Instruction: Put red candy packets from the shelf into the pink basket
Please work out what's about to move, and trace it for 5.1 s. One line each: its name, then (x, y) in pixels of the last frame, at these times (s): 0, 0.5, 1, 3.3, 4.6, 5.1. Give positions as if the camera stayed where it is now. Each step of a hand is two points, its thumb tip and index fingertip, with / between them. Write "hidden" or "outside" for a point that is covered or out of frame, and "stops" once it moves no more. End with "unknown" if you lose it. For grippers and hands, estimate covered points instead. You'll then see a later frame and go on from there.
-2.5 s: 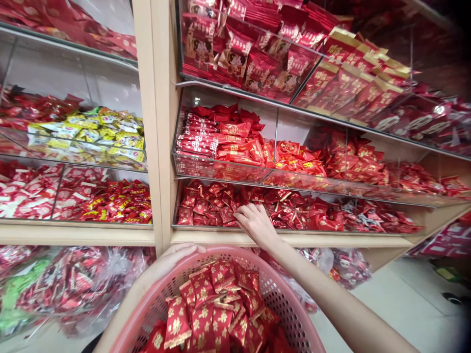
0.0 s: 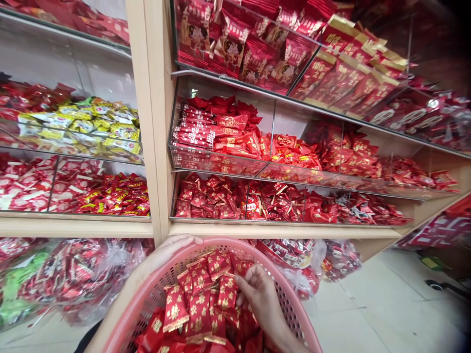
right hand: (236, 275)/(247, 282) (247, 272)/(252, 274) (232, 211)/(240, 224) (333, 340)/(321, 319) unknown

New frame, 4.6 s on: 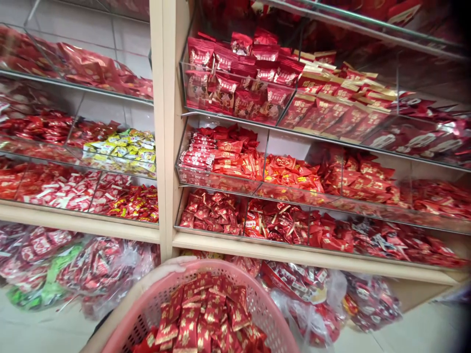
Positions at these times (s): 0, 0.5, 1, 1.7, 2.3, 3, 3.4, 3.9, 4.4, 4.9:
pink plastic basket: hidden hidden (207, 297) (205, 305) (209, 312) (206, 318) (210, 317) (211, 314) (208, 311) (210, 307)
red candy packet with gold print: hidden hidden hidden hidden (231, 230) (237, 259) (232, 278) (219, 281) hidden hidden

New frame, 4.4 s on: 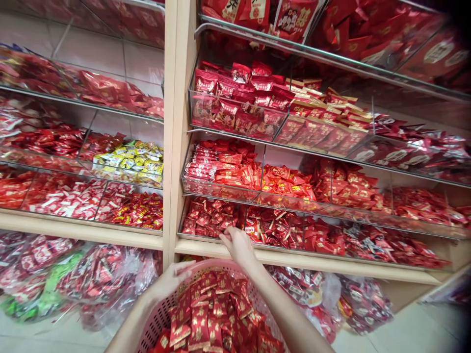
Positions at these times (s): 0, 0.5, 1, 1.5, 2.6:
right hand: (223, 235)/(224, 238) (207, 233)/(214, 230) (205, 235)/(215, 233) (207, 239)/(213, 231) (207, 307)/(219, 304)

